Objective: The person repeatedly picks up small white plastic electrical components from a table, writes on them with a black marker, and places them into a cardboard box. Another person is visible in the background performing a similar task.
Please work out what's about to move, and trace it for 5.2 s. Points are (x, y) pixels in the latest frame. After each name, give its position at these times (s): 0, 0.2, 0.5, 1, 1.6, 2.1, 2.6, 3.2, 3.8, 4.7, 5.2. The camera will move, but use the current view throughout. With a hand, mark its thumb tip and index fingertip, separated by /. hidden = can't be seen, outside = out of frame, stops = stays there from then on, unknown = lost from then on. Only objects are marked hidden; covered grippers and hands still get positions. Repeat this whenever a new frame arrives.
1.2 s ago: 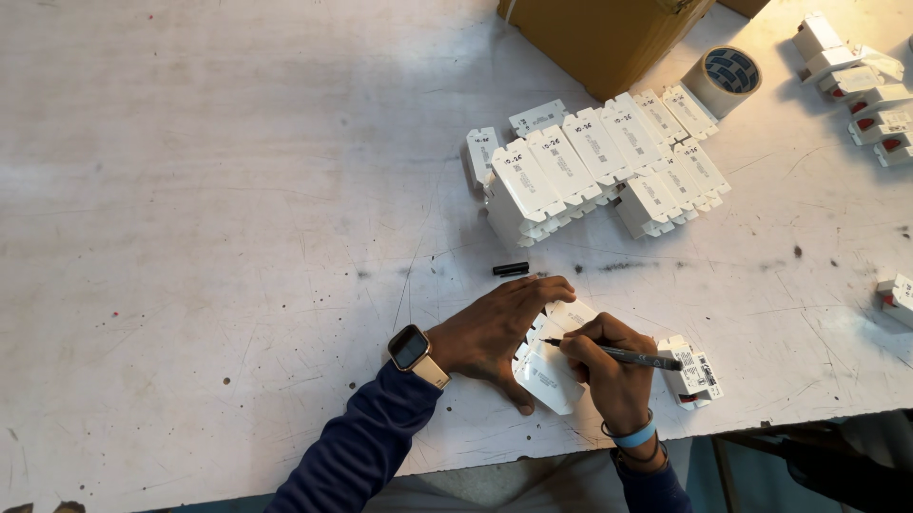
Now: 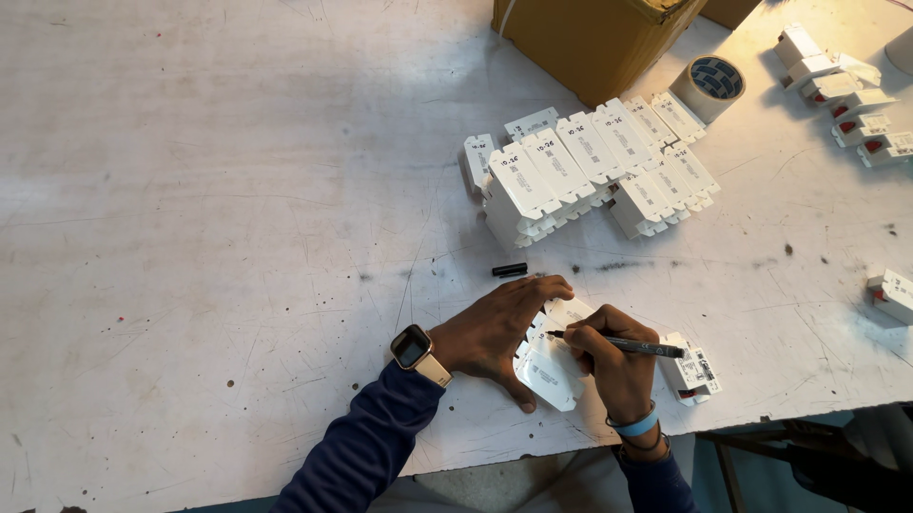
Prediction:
black marker: (619, 343) (617, 343) (618, 342) (620, 342) (630, 340) (628, 320) (628, 317) (634, 317) stops
right hand: (577, 328)/(576, 337) (577, 329)/(577, 341) (577, 326)/(575, 336) (581, 324)/(578, 335) (591, 320)/(587, 332) (589, 306)/(590, 320) (590, 303)/(591, 316) (596, 302)/(595, 315) stops

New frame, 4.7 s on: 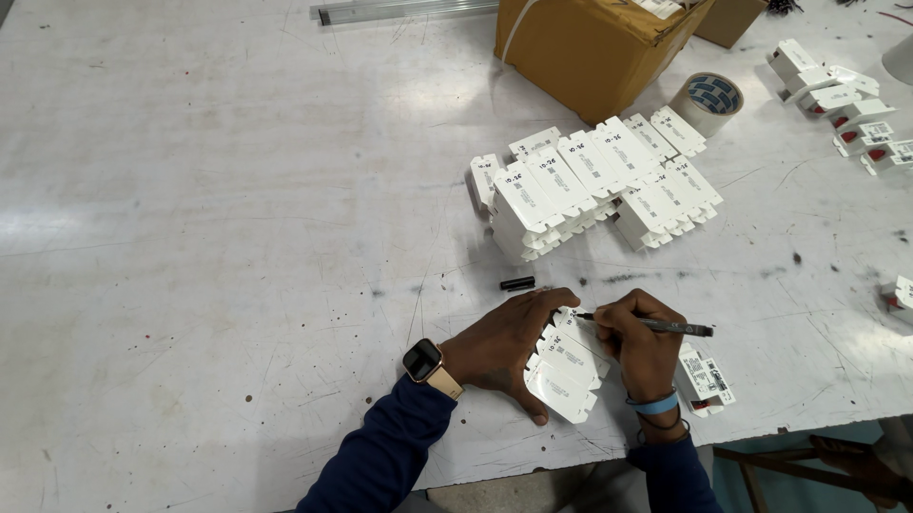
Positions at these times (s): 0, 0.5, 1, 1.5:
black marker: (645, 323) (641, 322) (619, 366) (620, 306)
stack of flat white cartons: (568, 368) (567, 368) (586, 307) (592, 263)
left hand: (542, 430)/(570, 303) (543, 429)/(571, 303) (560, 358)/(564, 268) (530, 292)/(526, 288)
right hand: (609, 308)/(607, 321) (604, 309)/(603, 321) (577, 370)/(588, 336) (596, 300)/(599, 273)

